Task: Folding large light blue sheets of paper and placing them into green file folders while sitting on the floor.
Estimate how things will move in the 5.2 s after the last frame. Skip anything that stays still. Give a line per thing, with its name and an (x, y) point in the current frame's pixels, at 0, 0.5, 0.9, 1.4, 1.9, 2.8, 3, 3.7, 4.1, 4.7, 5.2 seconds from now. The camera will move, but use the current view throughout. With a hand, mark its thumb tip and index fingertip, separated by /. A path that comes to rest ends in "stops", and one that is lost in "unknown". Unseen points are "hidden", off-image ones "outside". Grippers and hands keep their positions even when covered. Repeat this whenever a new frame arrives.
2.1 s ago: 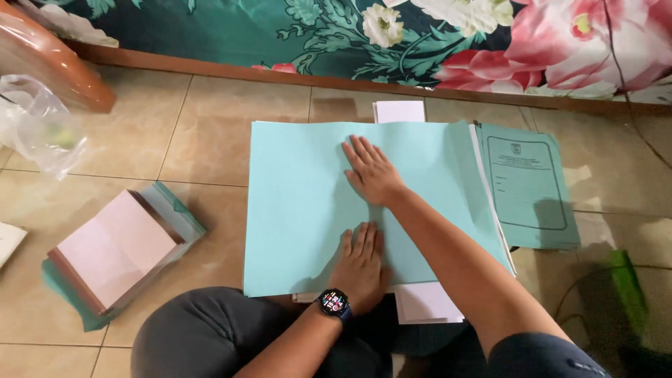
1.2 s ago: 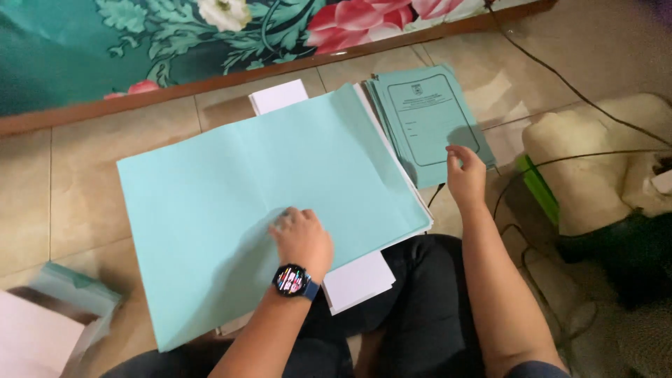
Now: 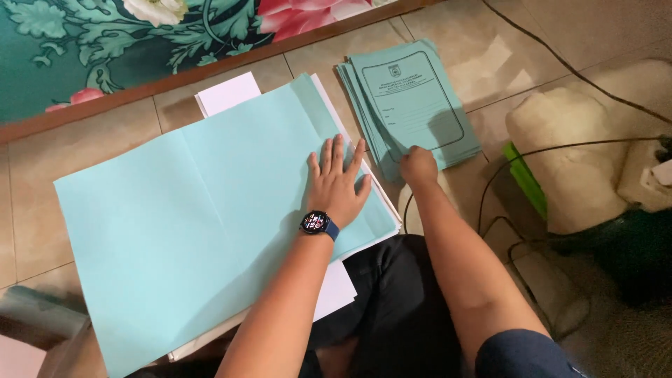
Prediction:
light blue-green printed folder: (414, 105) (332, 139) (260, 203) (254, 208) (275, 193) (288, 188) (285, 199) (240, 220) (229, 223) (217, 227) (216, 225)
left hand: (369, 175)/(362, 138) (302, 165)/(285, 141) (215, 249)/(195, 231) (224, 249)/(239, 241) (233, 232)/(240, 227) (234, 233)/(243, 235) (241, 231)/(249, 232) (164, 267)/(169, 272) (90, 291)/(77, 296) (239, 267)/(224, 235) (237, 265)/(220, 232)
right hand: (407, 158)/(411, 159) (312, 238)/(283, 223) (315, 234)/(328, 201) (260, 303)/(230, 271) (298, 235)/(309, 208) (305, 231)/(308, 197) (306, 243)/(309, 220) (324, 242)/(335, 217) (353, 230)/(356, 213) (340, 232)/(348, 210) (357, 218)/(364, 193)

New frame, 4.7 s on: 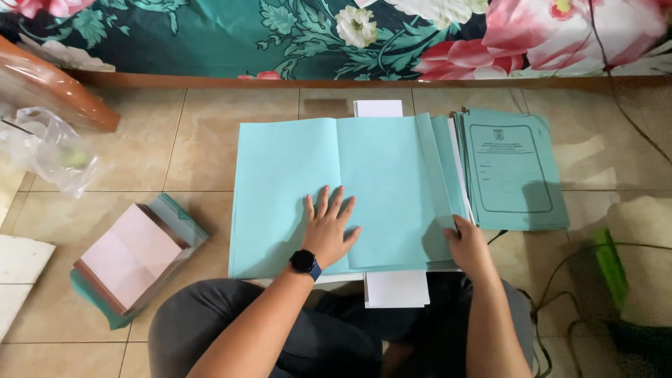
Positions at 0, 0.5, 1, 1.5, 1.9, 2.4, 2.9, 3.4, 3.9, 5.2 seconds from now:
light blue-green printed folder: (342, 193) (352, 189) (364, 192) (362, 192) (358, 192) (343, 192) (322, 195) (301, 192) stops
light blue-green printed folder: (511, 169) (511, 169) (511, 169) (511, 169) (511, 169) (511, 169) (511, 169) (504, 155) (503, 139) (374, 194)
left hand: (360, 227)/(354, 199) (357, 225)/(349, 196) (353, 222)/(351, 195) (350, 222)/(350, 195) (352, 142)/(344, 118) (373, 245)/(370, 212) (447, 205)/(450, 177) (460, 222)/(468, 197) (432, 178)/(447, 173) (348, 211)/(356, 209)
right hand: (444, 231)/(452, 217) (460, 226)/(472, 207) (412, 162)/(428, 140) (410, 176)/(430, 155) (413, 220)/(436, 195) (389, 233)/(400, 202) (460, 200)/(461, 198) (474, 210)/(487, 189) (487, 186)/(492, 153) (362, 261)/(360, 220)

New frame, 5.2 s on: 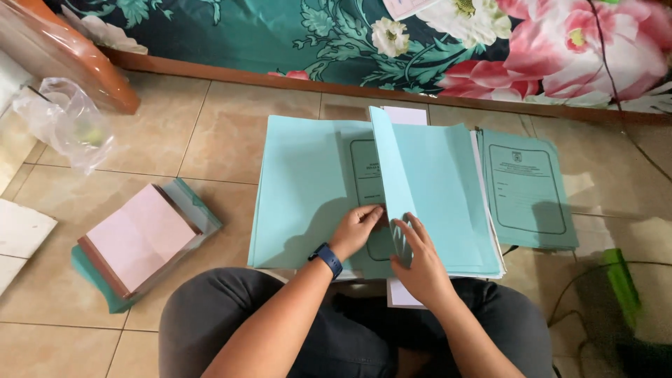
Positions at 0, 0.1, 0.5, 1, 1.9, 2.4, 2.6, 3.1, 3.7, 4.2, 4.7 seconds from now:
light blue-green printed folder: (404, 197) (403, 198) (402, 198) (367, 190) stops
left hand: (380, 211)/(384, 211) (383, 212)/(385, 210) (376, 209)/(380, 207) (256, 186)/(256, 189) (376, 224)/(369, 200) (380, 227)/(374, 202) stops
right hand: (394, 260)/(394, 220) (394, 260)/(394, 219) (391, 257)/(410, 213) (469, 235)/(472, 222) (474, 241)/(478, 228) (473, 239)/(481, 222) (472, 238)/(476, 221) (473, 238)/(475, 222) (462, 233)/(476, 221) (475, 226)/(477, 220) (443, 198)/(459, 181)

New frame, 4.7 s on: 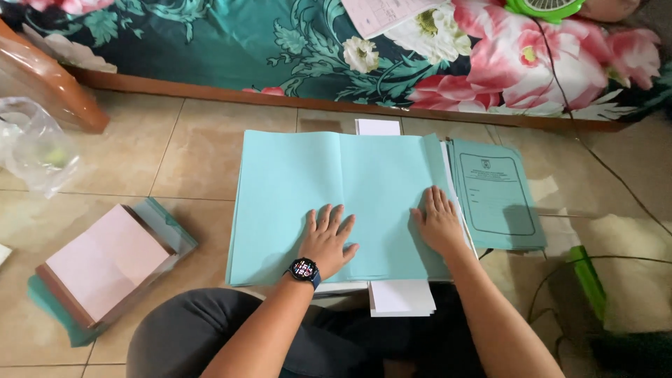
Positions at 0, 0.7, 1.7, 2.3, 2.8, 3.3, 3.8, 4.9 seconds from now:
light blue-green printed folder: (342, 205) (338, 203) (339, 203) (343, 208) (342, 209) (345, 204) (272, 205) (272, 205)
light blue-green printed folder: (496, 194) (496, 194) (496, 194) (496, 194) (496, 194) (496, 194) (496, 194) (506, 139)
left hand: (357, 244)/(351, 217) (350, 239)/(349, 216) (362, 264)/(344, 222) (352, 248)/(345, 222) (353, 249)/(354, 224) (383, 228)/(368, 211) (433, 229)/(429, 204) (435, 220)/(424, 217)
right hand: (415, 208)/(429, 191) (405, 189)/(422, 170) (331, 170)/(338, 147) (360, 228)/(361, 196) (423, 228)/(441, 206) (418, 230)/(438, 207) (472, 214)/(466, 206) (510, 197)/(514, 175)

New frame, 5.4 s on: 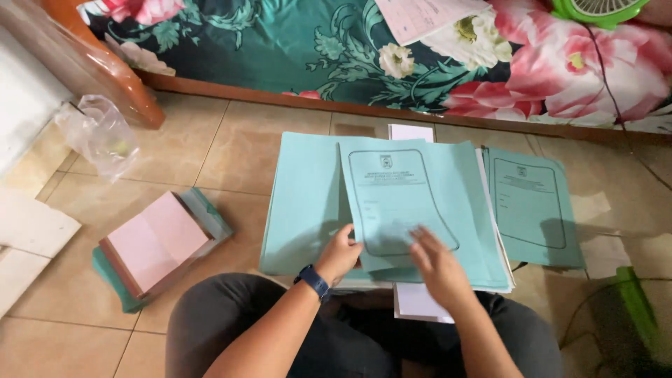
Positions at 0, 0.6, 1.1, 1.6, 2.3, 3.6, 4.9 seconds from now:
light blue-green printed folder: (397, 204) (413, 209) (401, 210) (402, 210) (404, 211) (369, 209) (364, 206)
left hand: (359, 247)/(362, 229) (375, 246)/(379, 238) (389, 245)/(384, 246) (378, 235)/(379, 238) (382, 237)/(378, 234) (298, 214)/(283, 187) (372, 244)/(373, 221)
right hand: (410, 249)/(411, 234) (475, 254)/(473, 238) (428, 261)/(426, 238) (389, 264)/(405, 231) (386, 269)/(408, 231) (468, 252)/(475, 241) (457, 236)/(460, 217)

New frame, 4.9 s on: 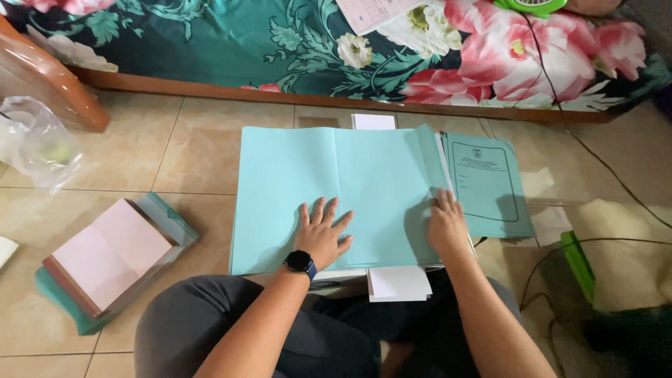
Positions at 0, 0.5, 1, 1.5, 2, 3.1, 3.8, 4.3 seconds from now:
light blue-green printed folder: (339, 196) (335, 205) (339, 196) (324, 203) (291, 201) stops
light blue-green printed folder: (484, 183) (484, 183) (484, 183) (484, 183) (477, 179) (367, 201) (384, 201) (384, 203)
left hand: (351, 236)/(350, 213) (345, 233)/(347, 211) (350, 230)/(353, 209) (445, 232)/(449, 209) (442, 232)/(444, 215) (331, 229)/(328, 217) (352, 213)/(354, 219) (351, 214)/(357, 219)
right hand: (432, 219)/(433, 200) (396, 142)/(407, 131) (427, 248)/(436, 220) (459, 223)/(456, 219) (443, 219)/(457, 207) (424, 229)/(438, 215) (382, 274)/(368, 236) (361, 266)/(383, 225)

